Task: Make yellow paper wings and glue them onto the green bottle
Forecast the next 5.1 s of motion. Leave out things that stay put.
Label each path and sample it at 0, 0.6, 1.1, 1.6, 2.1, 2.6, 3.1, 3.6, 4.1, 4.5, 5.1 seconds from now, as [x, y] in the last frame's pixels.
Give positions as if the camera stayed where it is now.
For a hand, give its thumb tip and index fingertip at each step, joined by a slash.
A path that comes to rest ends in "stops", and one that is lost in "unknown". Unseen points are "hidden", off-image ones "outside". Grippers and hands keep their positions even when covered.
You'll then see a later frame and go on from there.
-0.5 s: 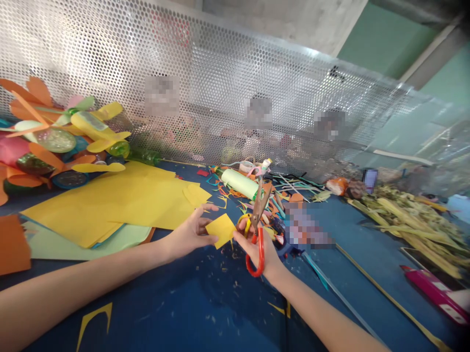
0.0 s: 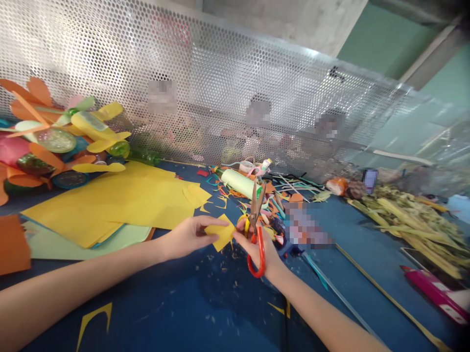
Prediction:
red and yellow scissors: [254, 229] [247, 234] [249, 237] [245, 249] [246, 249] [246, 249] [246, 245] [243, 242] [243, 241] [245, 238] [258, 224]
folded yellow paper piece: [221, 232] [215, 206] [217, 205] [218, 205] [219, 208] [219, 208] [219, 209] [215, 206] [218, 213] [218, 215] [223, 233]
left hand: [218, 238]/[230, 227] [212, 212]/[211, 192] [214, 209]/[212, 204] [216, 208]/[212, 205] [217, 211]/[214, 207] [217, 211]/[214, 208] [217, 211]/[214, 208] [216, 209]/[212, 206] [217, 214]/[214, 212] [217, 216]/[216, 214] [222, 248]/[228, 214]
right hand: [233, 231]/[239, 229] [245, 233]/[235, 241] [244, 236]/[233, 238] [236, 251]/[231, 248] [236, 250]/[233, 251] [237, 248]/[234, 253] [238, 245]/[240, 261] [234, 241]/[246, 261] [236, 245]/[239, 262] [238, 233]/[245, 257] [234, 233]/[246, 235]

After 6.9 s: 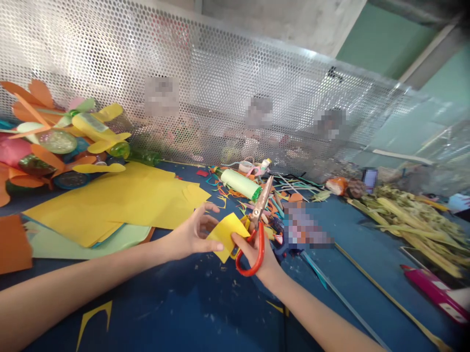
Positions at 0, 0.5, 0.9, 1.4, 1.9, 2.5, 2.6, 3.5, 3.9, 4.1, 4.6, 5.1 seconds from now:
red and yellow scissors: [257, 224] [257, 225] [258, 222] [242, 239] [242, 246] [242, 246] [242, 246] [239, 248] [238, 252] [238, 253] [234, 248] [234, 248]
folded yellow paper piece: [227, 236] [227, 242] [215, 223] [203, 199] [212, 215] [213, 216] [213, 216] [209, 217] [207, 220] stops
left hand: [223, 245]/[220, 218] [220, 257]/[234, 228] [211, 230]/[222, 207] [198, 206]/[209, 184] [205, 222]/[219, 200] [206, 224]/[221, 201] [206, 224]/[221, 201] [203, 223]/[217, 203] [201, 225]/[215, 204] stops
right hand: [232, 235]/[236, 230] [238, 227]/[240, 225] [260, 218]/[243, 229] [236, 243]/[253, 263] [232, 251]/[253, 263] [231, 254]/[248, 269] [231, 254]/[249, 268] [226, 259]/[254, 262] [225, 265]/[244, 277] [226, 266]/[242, 279] [221, 257]/[248, 265] [223, 259]/[249, 265]

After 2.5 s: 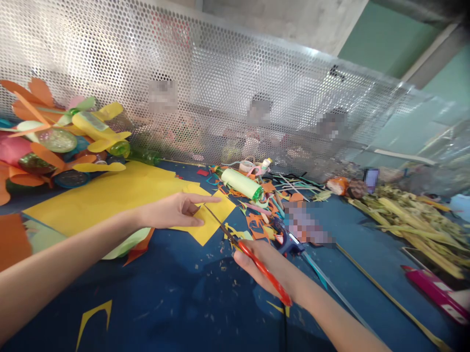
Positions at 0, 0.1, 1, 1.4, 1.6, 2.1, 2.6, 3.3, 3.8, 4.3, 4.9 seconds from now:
red and yellow scissors: [242, 246] [242, 246] [240, 248] [238, 252] [238, 253] [235, 248] [234, 248] [234, 246] [248, 221] [256, 224] [256, 224]
folded yellow paper piece: [213, 216] [213, 216] [209, 217] [207, 220] [207, 221] [206, 219] [205, 220] [203, 219] [198, 249] [207, 245] [211, 244]
small yellow paper square: hidden hidden hidden hidden hidden hidden hidden hidden [217, 239] [234, 220] [236, 219]
left hand: [206, 223]/[221, 200] [206, 223]/[221, 201] [203, 223]/[217, 203] [201, 225]/[216, 204] [201, 226]/[216, 205] [201, 226]/[215, 204] [202, 227]/[217, 205] [200, 224]/[213, 201] [197, 246]/[218, 233] [204, 244]/[225, 223] [212, 241]/[217, 226]
right hand: [232, 254]/[249, 269] [231, 254]/[249, 269] [226, 259]/[254, 262] [225, 265]/[245, 277] [226, 266]/[242, 279] [221, 256]/[248, 265] [223, 259]/[249, 265] [223, 256]/[250, 263] [250, 225]/[253, 217] [244, 224]/[239, 218] [220, 256]/[216, 244]

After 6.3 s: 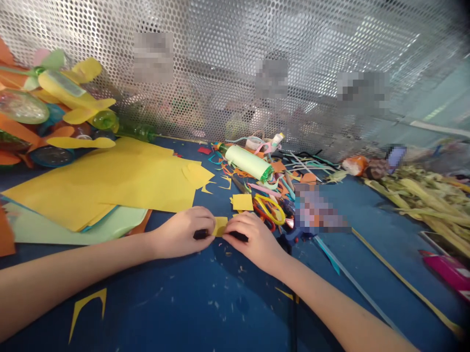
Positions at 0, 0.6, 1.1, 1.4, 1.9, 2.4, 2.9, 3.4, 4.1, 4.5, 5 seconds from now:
left hand: [212, 234]/[210, 239] [209, 233]/[218, 235] [212, 234]/[214, 236] [211, 234]/[212, 237] [213, 228]/[210, 235] [211, 230]/[207, 233] [212, 230]/[211, 233] [211, 228]/[216, 231] [214, 233]/[213, 234] [215, 231]/[214, 234] [215, 234]/[218, 234]

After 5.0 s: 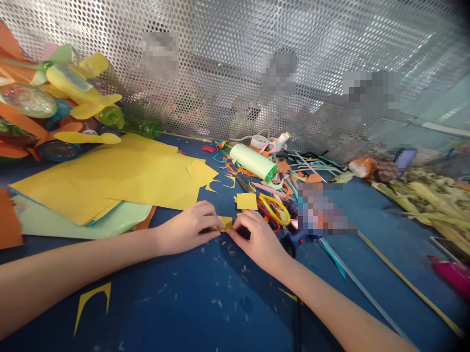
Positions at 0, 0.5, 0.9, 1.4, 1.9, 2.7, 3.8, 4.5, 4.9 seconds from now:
left hand: [219, 232]/[222, 232] [219, 230]/[220, 232] [218, 228]/[220, 231] [217, 225]/[221, 227] [216, 226]/[221, 229] [218, 225]/[222, 227] [218, 222]/[222, 223] stops
right hand: [231, 228]/[237, 235] [236, 230]/[231, 232] [236, 230]/[230, 233] [233, 228]/[231, 232] [234, 228]/[233, 229] [241, 223]/[233, 222] [235, 226]/[228, 227] stops

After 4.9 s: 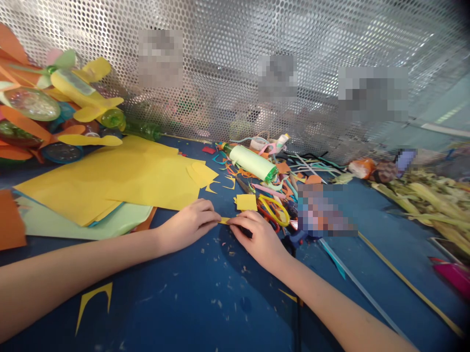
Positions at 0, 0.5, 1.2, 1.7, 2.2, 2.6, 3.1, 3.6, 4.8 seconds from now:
folded yellow paper piece: [225, 221] [227, 224] [230, 231] [231, 219] [228, 220] [227, 220] [223, 220] [225, 219] [224, 223]
dark blue glue gun: [304, 228] [304, 228] [304, 228] [304, 228] [304, 228] [304, 228] [304, 228] [304, 228] [327, 227]
left hand: [218, 222]/[223, 222] [222, 221]/[223, 224] [220, 241]/[232, 237] [224, 219]/[225, 206] [228, 221]/[232, 223] [227, 221]/[229, 223] [227, 222]/[227, 223] [227, 218]/[227, 221] [228, 221]/[225, 226]
right hand: [234, 225]/[226, 224] [233, 227]/[229, 220] [232, 231]/[230, 227] [238, 225]/[237, 220] [235, 225]/[235, 219] [232, 230]/[231, 228] [230, 231]/[227, 229] [237, 228]/[235, 225] [320, 234]/[323, 249]

